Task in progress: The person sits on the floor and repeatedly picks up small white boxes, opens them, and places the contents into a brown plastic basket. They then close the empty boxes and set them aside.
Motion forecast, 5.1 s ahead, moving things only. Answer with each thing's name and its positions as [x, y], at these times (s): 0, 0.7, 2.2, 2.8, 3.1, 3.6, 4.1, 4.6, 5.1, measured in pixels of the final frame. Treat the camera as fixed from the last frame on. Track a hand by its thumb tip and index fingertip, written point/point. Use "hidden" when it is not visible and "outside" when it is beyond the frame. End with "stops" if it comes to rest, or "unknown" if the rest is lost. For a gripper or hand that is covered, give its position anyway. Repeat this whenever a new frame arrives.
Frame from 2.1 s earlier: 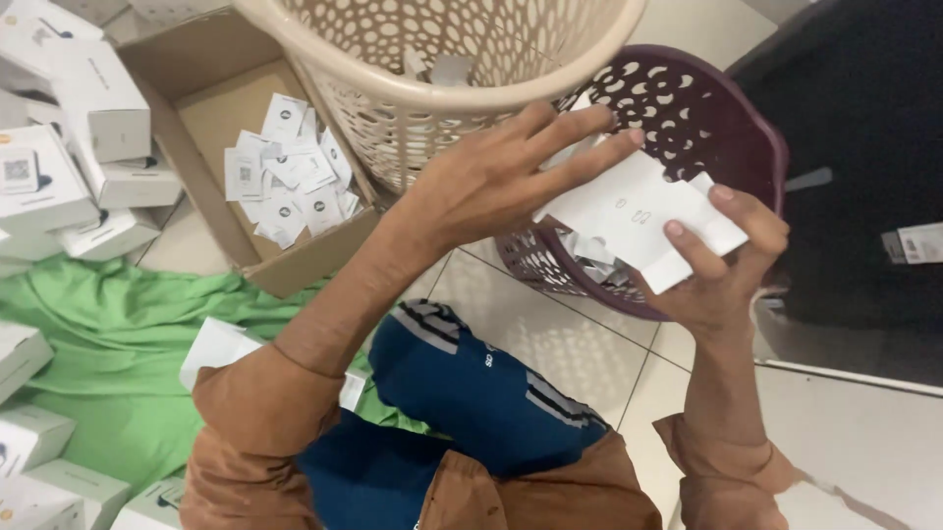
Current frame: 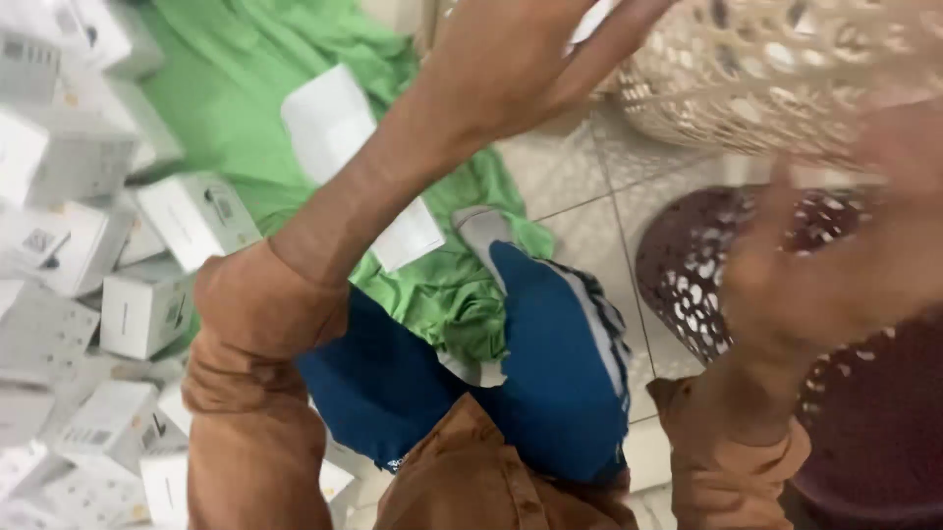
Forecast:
white Jio paper leaflets: hidden [387, 208] [462, 87] [449, 126] [462, 138] [443, 151] [445, 134] [468, 92] outside
small QR code card: hidden hidden [402, 194] [416, 208] [406, 206] [395, 207] [403, 214] [401, 84] hidden
left hand: [611, 23]/outside [387, 237]/[385, 231] [415, 222]/[400, 193] [395, 215]/[393, 187] [390, 231]/[399, 184] [398, 226]/[395, 199] [398, 220]/[398, 183] [423, 90]/[397, 52] unknown
right hand: [798, 197]/[879, 158] [410, 237]/[409, 230] [466, 112]/[465, 97] [463, 157]/[481, 69] [484, 138]/[487, 87] [490, 127]/[460, 148] [458, 139]/[448, 109] [503, 99]/[511, 74] outside

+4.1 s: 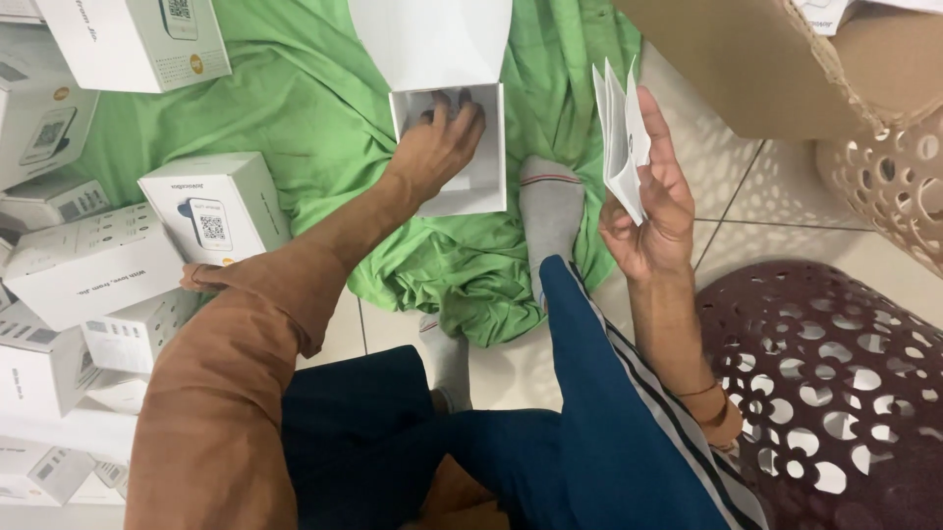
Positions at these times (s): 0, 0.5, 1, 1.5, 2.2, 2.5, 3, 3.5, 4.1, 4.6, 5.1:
white Jio product box: [449, 147] [449, 147] [449, 147] [456, 149] [465, 152] [466, 142] [473, 144] [478, 130] [493, 140] [482, 140] [481, 112]
white Jio paper leaflets: [623, 140] [752, 154] outside hidden hidden hidden hidden hidden hidden hidden hidden
small QR code card: [460, 155] [710, 115] hidden hidden hidden hidden hidden hidden hidden hidden hidden
left hand: [446, 154]/[474, 106] [715, 131]/[765, 52] unknown
right hand: [648, 176]/[645, 94] [761, 168]/[798, 132] outside [803, 70]/[811, 31] [500, 56]/[493, 35] [545, 162]/[501, 140] [543, 180]/[532, 101] [561, 140]/[547, 80] [579, 142]/[550, 87] [550, 180]/[535, 107] [520, 170]/[526, 122]

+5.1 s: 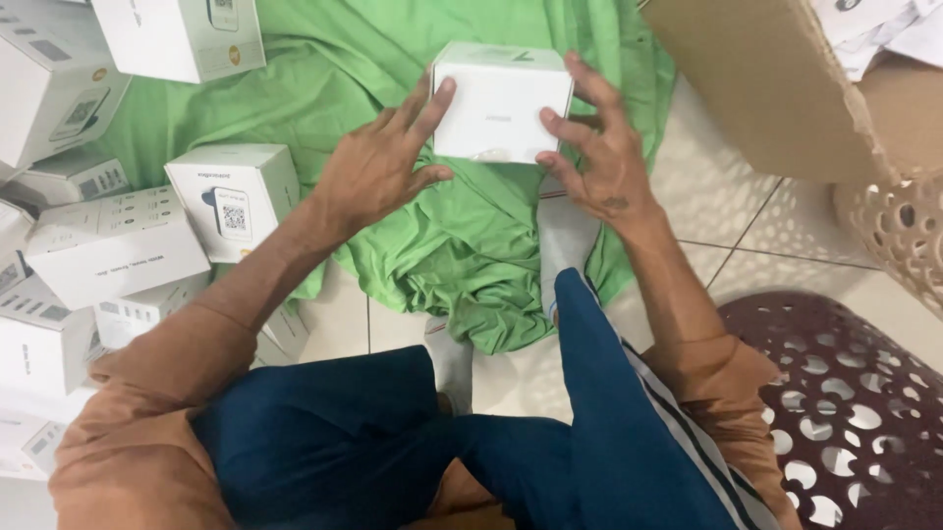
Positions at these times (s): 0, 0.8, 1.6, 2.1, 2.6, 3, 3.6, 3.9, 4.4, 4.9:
white Jio product box: [184, 34] hidden [396, 229] [470, 179] [416, 163] [436, 155] [502, 142] stops
white cardboard insert: hidden hidden hidden hidden hidden [457, 173] [494, 258] [616, 293] outside [814, 506]
left hand: [453, 183]/[443, 81] outside [354, 231]/[353, 133] [403, 173]/[399, 134] [324, 128]/[372, 109] [347, 186]/[339, 170] [444, 264]/[488, 133] [589, 359]/[754, 227] outside [903, 489]/[909, 448]
right hand: [530, 165]/[541, 114] outside [452, 217]/[444, 85] [528, 196]/[563, 158] [386, 232]/[356, 189] [487, 203]/[447, 132] [516, 254]/[527, 235] [683, 277]/[681, 281] outside [755, 525]/[804, 517]

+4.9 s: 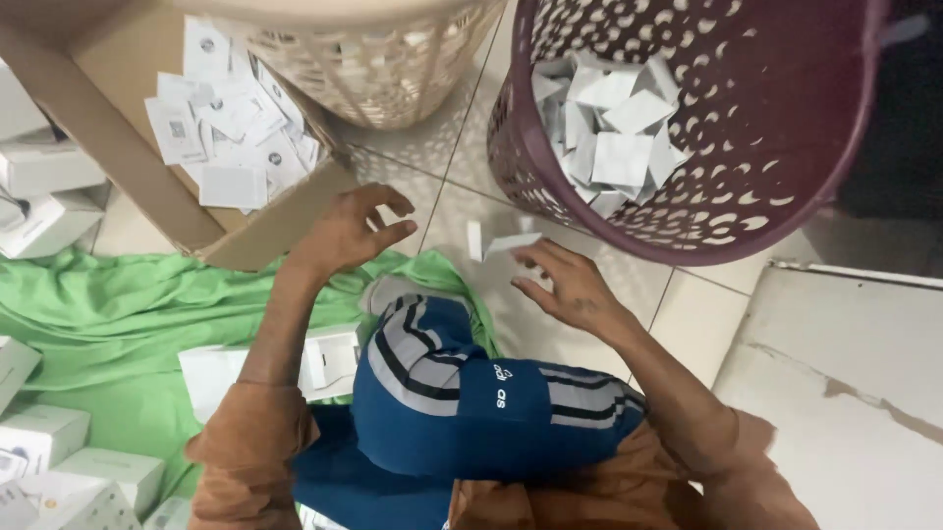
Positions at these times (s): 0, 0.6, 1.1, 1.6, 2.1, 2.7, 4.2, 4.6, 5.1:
white cardboard insert: [501, 241] [476, 254] [642, 243] [734, 149] [731, 150] [698, 209] hidden hidden hidden
folded white cardboard tray: hidden hidden hidden hidden hidden hidden [181, 433] [169, 342] [273, 96]
left hand: [415, 230]/[407, 211] [356, 283]/[351, 263] [561, 291]/[584, 180] [629, 215]/[663, 170] [677, 192]/[685, 92] [540, 316]/[554, 283] [199, 463]/[163, 440] [130, 376]/[130, 350] [234, 154]/[80, 3]
right hand: [514, 287]/[518, 245] [486, 276]/[499, 240] [653, 256]/[744, 202] [748, 164]/[768, 151] [730, 176]/[717, 170] [698, 236]/[730, 226] [227, 425]/[192, 426] [192, 322]/[168, 278] [320, 125]/[292, 54]

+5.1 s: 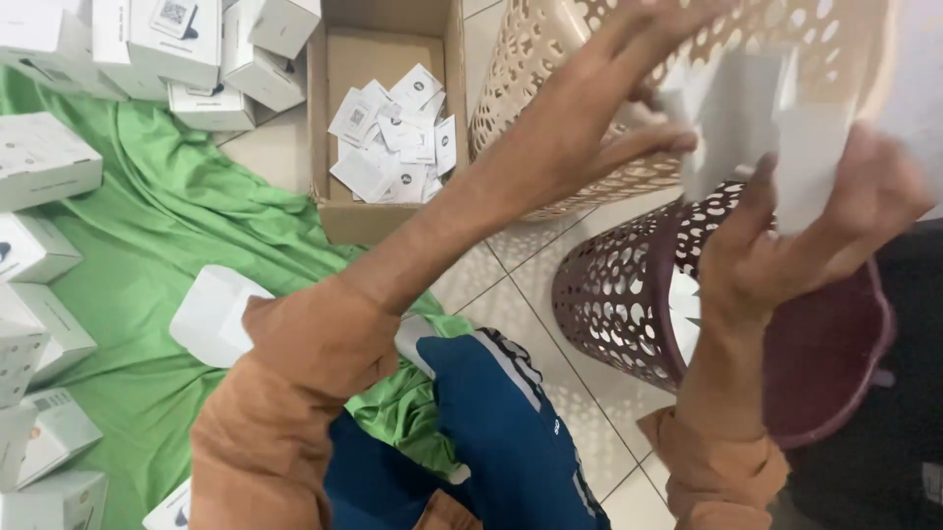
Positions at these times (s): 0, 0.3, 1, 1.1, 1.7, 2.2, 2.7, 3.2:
white Jio product box: [228, 317] [228, 317] [228, 317] [228, 317] [228, 317] [245, 215] [223, 284] [299, 290]
white Jio paper leaflets: hidden [284, 306] [321, 297] [318, 296] [287, 185] hidden hidden hidden
left hand: [687, 138]/[708, 23] [331, 169]/[330, 148] [302, 326]/[295, 314] [302, 326]/[296, 312] [326, 213]/[313, 187] [246, 193]/[247, 200] [250, 298]/[222, 280] [347, 342]/[316, 316]
right hand: [764, 159]/[845, 130] [462, 203]/[466, 172] [364, 324]/[319, 308] [359, 321]/[315, 306] [330, 196]/[306, 183] [360, 114]/[365, 99] [285, 235]/[291, 239] [389, 281]/[338, 271]

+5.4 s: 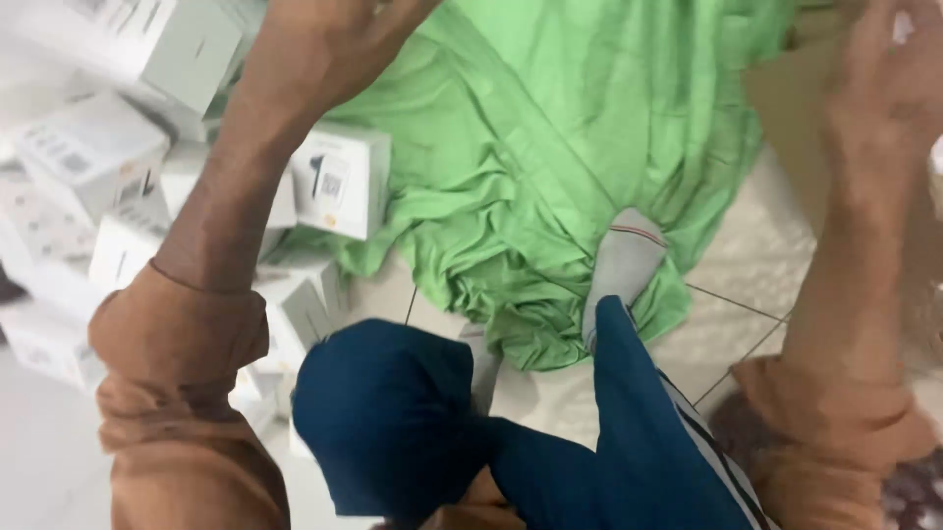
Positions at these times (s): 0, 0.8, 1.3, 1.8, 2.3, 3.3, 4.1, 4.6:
white Jio product box: [339, 180] [349, 174] [466, 114] [498, 156] [485, 134] [497, 143] stops
white cardboard insert: hidden hidden hidden hidden hidden [504, 147] [495, 155] [475, 223]
left hand: [409, 20]/[410, 6] [381, 212]/[372, 174] [456, 146]/[442, 38] [478, 186]/[512, 144] [423, 149]/[452, 124] unknown
right hand: [857, 20]/[889, 15] [410, 208]/[382, 130] [542, 193]/[561, 178] [537, 246]/[531, 211] [525, 220]/[529, 188] [503, 237]/[514, 191] [509, 153]/[496, 110] [514, 250]/[498, 186]

